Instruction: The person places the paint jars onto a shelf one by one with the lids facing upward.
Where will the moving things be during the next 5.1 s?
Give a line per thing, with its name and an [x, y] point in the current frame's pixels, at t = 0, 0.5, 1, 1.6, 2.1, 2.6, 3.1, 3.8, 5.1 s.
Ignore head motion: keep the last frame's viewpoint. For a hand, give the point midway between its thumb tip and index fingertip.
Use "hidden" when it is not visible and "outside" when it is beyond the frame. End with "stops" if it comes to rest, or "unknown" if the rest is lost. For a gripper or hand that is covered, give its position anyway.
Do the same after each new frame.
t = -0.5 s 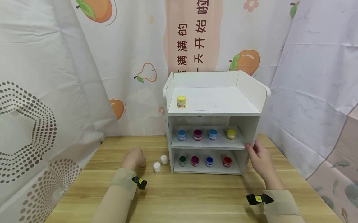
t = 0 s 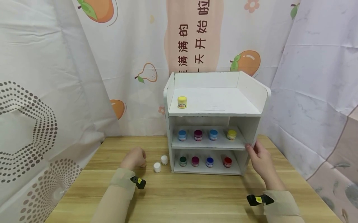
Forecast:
orange paint jar: hidden hidden [144, 161] [144, 162] [148, 158] [156, 156] [171, 151] [185, 132] [199, 101]
left hand: [146, 164] [147, 163] [147, 163] [149, 164] [153, 161] [162, 159] [177, 155] [191, 133] [204, 101]

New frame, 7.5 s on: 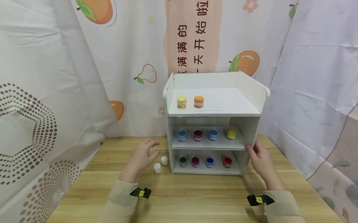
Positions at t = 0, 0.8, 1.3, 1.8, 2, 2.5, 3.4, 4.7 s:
white paint jar: [157, 168] [158, 168] [158, 169] [156, 171] [156, 171] [156, 169] [158, 166] [202, 151]
left hand: [163, 148] [162, 166] [161, 169] [159, 168] [161, 164] [160, 170] [163, 167] [208, 153]

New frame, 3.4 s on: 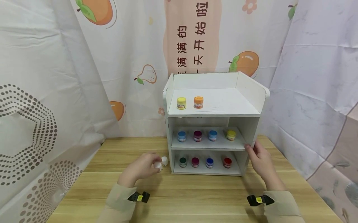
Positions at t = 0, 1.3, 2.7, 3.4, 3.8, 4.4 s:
white paint jar: [158, 166] [201, 151] [216, 103] stops
left hand: [163, 167] [208, 153] [221, 104] [222, 102] [222, 97] [180, 110]

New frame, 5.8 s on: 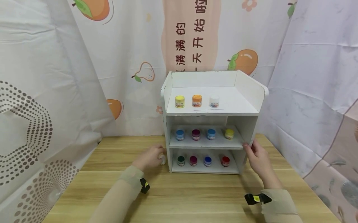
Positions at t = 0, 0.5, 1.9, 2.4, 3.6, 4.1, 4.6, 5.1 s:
white paint jar: [163, 159] [163, 159] [160, 160] [160, 160] [169, 156] [190, 147] [213, 128] [225, 105]
left hand: [167, 157] [168, 158] [164, 163] [164, 162] [174, 157] [194, 150] [217, 131] [229, 108]

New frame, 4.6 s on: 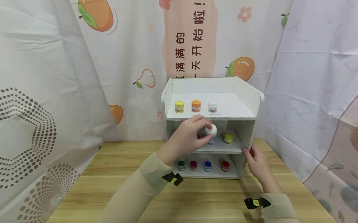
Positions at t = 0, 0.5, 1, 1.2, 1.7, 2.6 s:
white paint jar: [211, 131] [222, 109] [231, 106] stops
left hand: [215, 134] [226, 112] [238, 106] [238, 107] [237, 106] [224, 113]
right hand: [249, 145] [248, 146] [248, 146] [247, 146] [248, 146] [257, 137]

